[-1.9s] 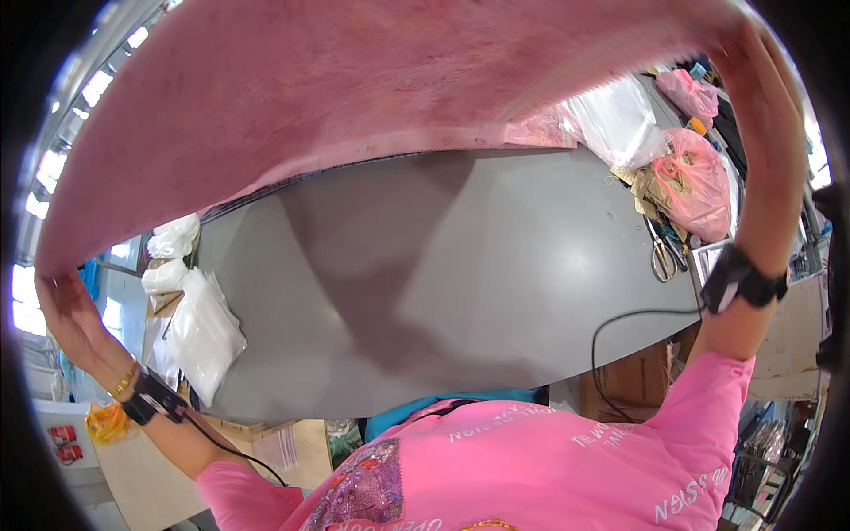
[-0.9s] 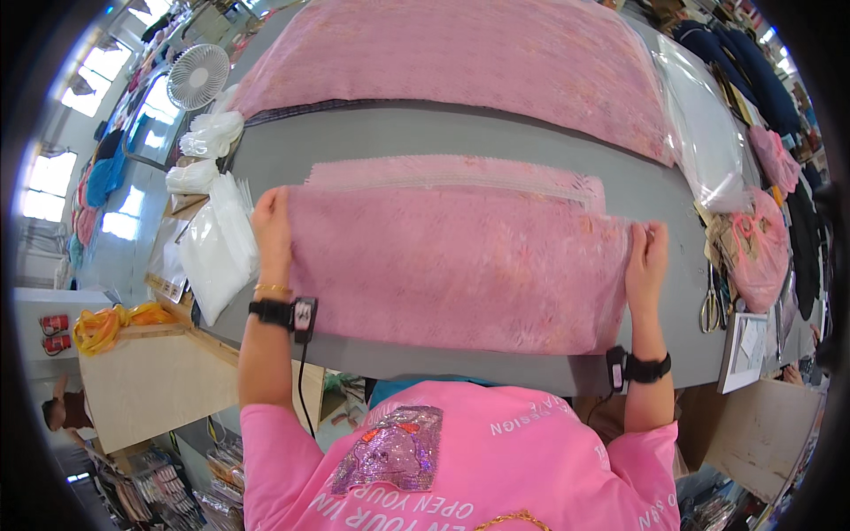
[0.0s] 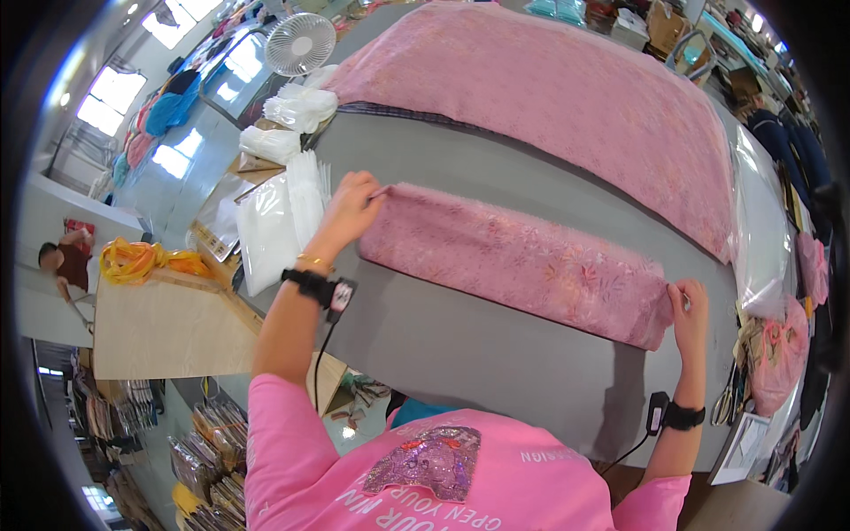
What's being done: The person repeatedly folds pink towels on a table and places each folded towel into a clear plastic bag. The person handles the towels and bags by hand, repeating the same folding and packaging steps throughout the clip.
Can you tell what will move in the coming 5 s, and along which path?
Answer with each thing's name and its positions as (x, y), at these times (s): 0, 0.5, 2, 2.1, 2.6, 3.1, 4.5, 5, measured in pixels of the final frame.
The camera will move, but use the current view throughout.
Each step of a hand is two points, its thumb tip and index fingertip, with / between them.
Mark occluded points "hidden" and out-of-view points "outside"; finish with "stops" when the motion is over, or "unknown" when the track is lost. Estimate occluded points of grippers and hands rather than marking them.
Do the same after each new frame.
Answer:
pink floral towel: (518, 263) (515, 252) (525, 260) (525, 261) (551, 275) (559, 281) (520, 254) (554, 292)
left hand: (378, 198)/(376, 194) (460, 257)/(449, 210) (416, 233)/(423, 221) (411, 232)/(420, 220) (461, 271)/(479, 234) (475, 282)/(501, 251) (493, 288)/(498, 234) (484, 314)/(489, 294)
right hand: (670, 296)/(675, 297) (611, 292)/(620, 262) (662, 319)/(645, 308) (660, 324)/(643, 310) (650, 340)/(638, 324) (644, 341)/(637, 329) (548, 305)/(544, 275) (506, 312)/(506, 273)

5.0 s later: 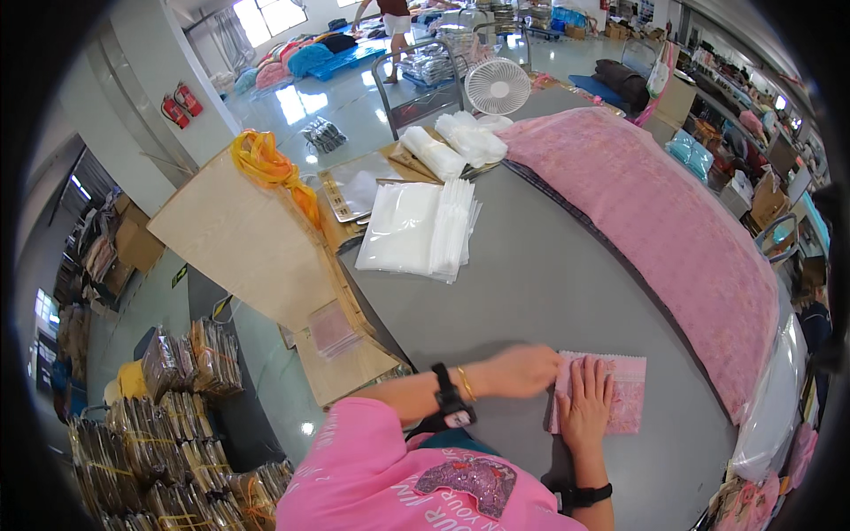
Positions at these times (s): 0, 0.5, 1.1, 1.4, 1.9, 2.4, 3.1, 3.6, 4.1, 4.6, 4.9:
pink floral towel: (604, 393) (610, 388) (605, 382) (605, 382) (605, 382) (607, 376) (614, 410) (595, 379) (583, 360) stops
clear plastic bag: hidden (411, 224) (489, 262) (524, 431) (520, 429) (600, 272) (560, 349) (585, 347) (584, 344) (582, 351) (578, 354)
left hand: (545, 386)/(554, 373) (440, 222)/(435, 227) (506, 298)/(509, 295) (538, 419)/(535, 416) (487, 410)/(497, 398) (574, 330)/(581, 312) (544, 393)/(562, 384) (560, 394)/(594, 386) (548, 446)/(566, 404) (569, 384)/(580, 366) (560, 393)/(588, 369)
right hand: (561, 393)/(577, 362) (566, 395)/(584, 365) (566, 395)/(582, 363) (526, 428)/(544, 413) (550, 463)/(562, 462) (585, 400)/(619, 368) (594, 414)/(617, 395) (558, 384)/(578, 355) (564, 392)/(573, 363) (558, 385)/(566, 355) (572, 423)/(590, 400)

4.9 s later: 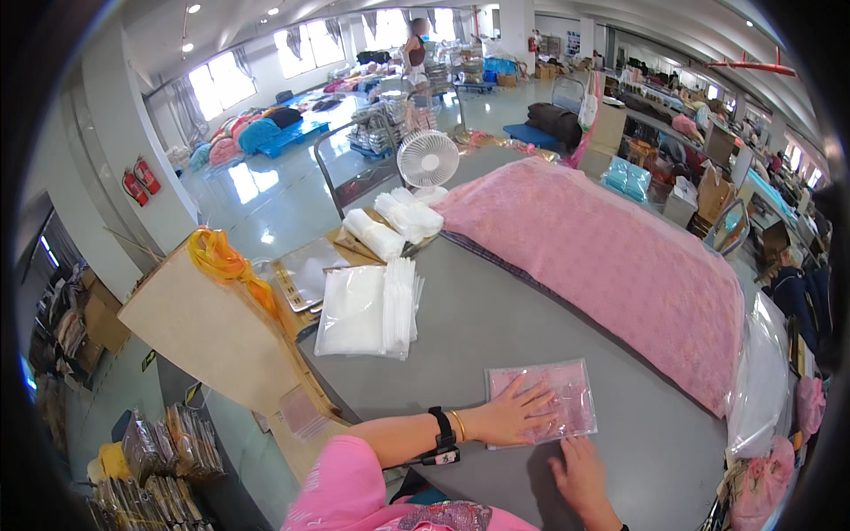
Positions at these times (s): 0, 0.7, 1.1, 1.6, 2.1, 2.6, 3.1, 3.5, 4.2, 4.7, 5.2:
pink floral towel: (542, 401) (541, 402) (544, 399) (512, 420) (275, 436) (268, 401) hidden hidden hidden hidden hidden
clear plastic bag: (541, 401) (540, 403) (545, 400) (512, 418) (265, 432) (261, 395) hidden hidden hidden hidden hidden
pink floral towel: (611, 255) (611, 255) (611, 255) (611, 255) (611, 255) (611, 255) (611, 255) (615, 274) (607, 294) (498, 365) (464, 378)
left hand: (530, 440)/(553, 412) (493, 447)/(499, 440) (486, 446)/(495, 439) (489, 451)/(510, 427) (279, 445)/(282, 437) (297, 416)/(290, 413) (301, 405)/(289, 399) (263, 334)/(258, 322) (539, 281)/(543, 288) (385, 335)/(391, 331) (427, 355)/(436, 345)
right hand: (548, 464)/(561, 440) (532, 454)/(549, 435) (499, 448)/(502, 441) (549, 479)/(545, 474) (599, 447)/(599, 446) (602, 453)/(608, 458) (606, 438)/(615, 439) (685, 372)/(687, 369) (688, 416)/(684, 413) (635, 349)/(634, 344) (610, 413)/(610, 404)

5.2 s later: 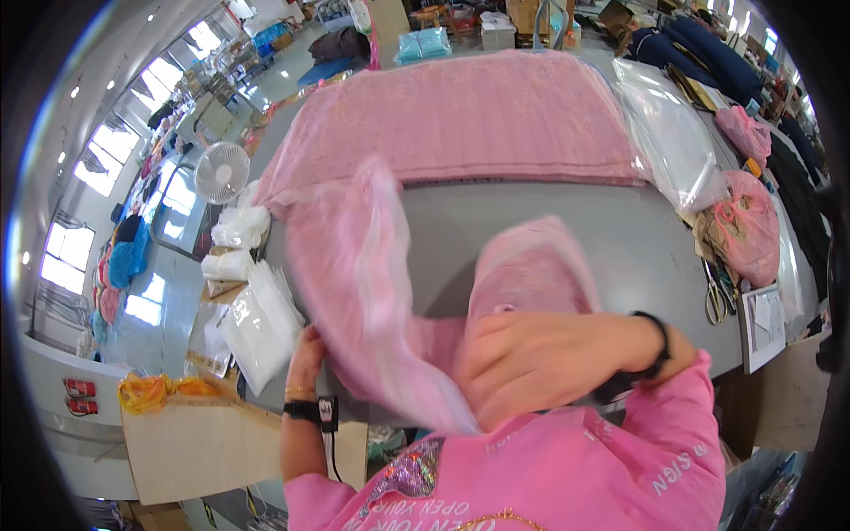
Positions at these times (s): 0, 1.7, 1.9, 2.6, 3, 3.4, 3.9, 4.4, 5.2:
pink floral towel: (392, 312) (403, 105) (412, 96) (460, 334) (450, 243) (406, 108) (469, 330) (470, 305) (465, 293)
left hand: (334, 324)/(336, 310) (89, 133)/(79, 104) (64, 212)/(58, 192) (274, 416)/(272, 410) (213, 226)/(210, 217) (76, 242)/(74, 222) (244, 420)/(244, 417) (319, 256)/(318, 251) (319, 278)/(315, 267)

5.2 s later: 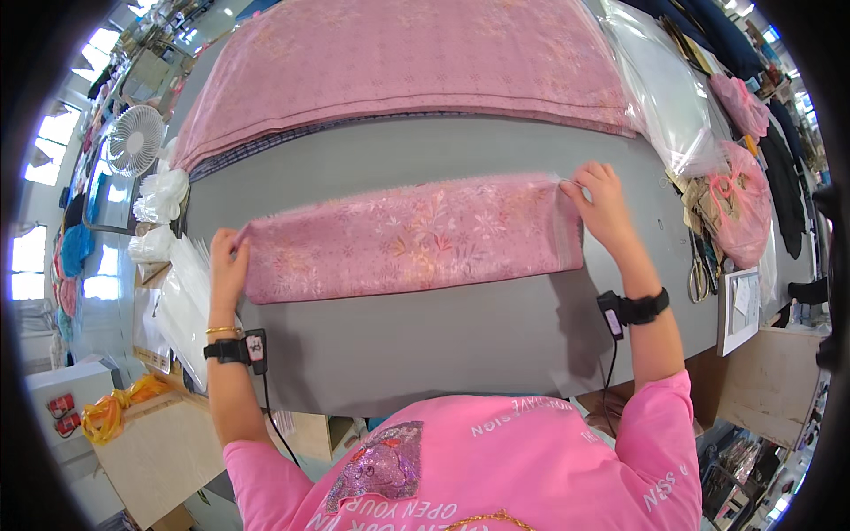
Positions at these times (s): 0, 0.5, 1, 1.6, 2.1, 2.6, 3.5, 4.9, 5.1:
pink floral towel: (414, 239) (405, 240) (442, 233) (381, 243) (390, 247) (450, 269) (430, 268) (428, 278) (437, 287)
clear plastic bag: hidden hidden hidden hidden hidden (188, 325) (172, 308) (337, 230) (330, 246)
left hand: (244, 246)/(239, 233) (278, 290)/(253, 276) (362, 267)/(355, 225) (390, 296)/(391, 263) (387, 295)/(360, 238) (204, 283)/(197, 279) (182, 308)/(183, 308) (384, 284)/(372, 255) (371, 300)/(364, 272)
right hand: (570, 193)/(576, 187) (561, 238)/(577, 211) (548, 241)/(526, 231) (416, 276)/(377, 254) (454, 274)/(424, 250) (438, 314)/(412, 281) (404, 310)/(385, 289) (403, 308)/(396, 258) (430, 311)/(415, 280)

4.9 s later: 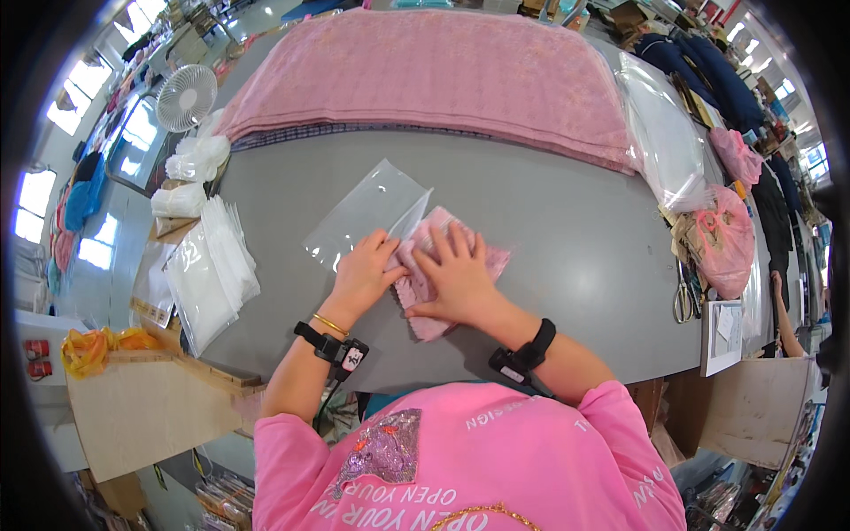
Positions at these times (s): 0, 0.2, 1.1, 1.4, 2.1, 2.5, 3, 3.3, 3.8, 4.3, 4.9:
pink floral towel: (445, 272) (452, 282) (423, 265) (417, 252) (410, 240) (403, 242) (413, 238) (390, 269) (244, 428) (251, 408) hidden
clear plastic bag: (368, 219) (359, 232) (409, 248) (409, 237) (407, 242) (404, 242) (415, 237) (393, 267) (246, 426) (252, 408) hidden
pink floral towel: (432, 77) (432, 77) (432, 77) (432, 77) (432, 77) (432, 77) (432, 77) (432, 77) (432, 77) (432, 77) (452, 66)
left hand: (403, 273)/(397, 246) (389, 286)/(386, 260) (437, 359)/(449, 330) (462, 341)/(439, 291) (409, 283)/(410, 245) (380, 323)/(388, 308) (400, 324)/(400, 309) (400, 330)/(398, 307) (248, 441)/(244, 433) (280, 394)/(276, 394) (246, 221)/(249, 210)
right hand: (417, 297)/(419, 250) (442, 304)/(433, 272) (444, 315)/(427, 281) (428, 281)/(414, 263) (454, 294)/(438, 265) (451, 284)/(439, 260) (446, 292)/(439, 287) (491, 278)/(482, 273) (519, 240)/(521, 239) (523, 246)/(529, 245) (597, 113)/(597, 110)

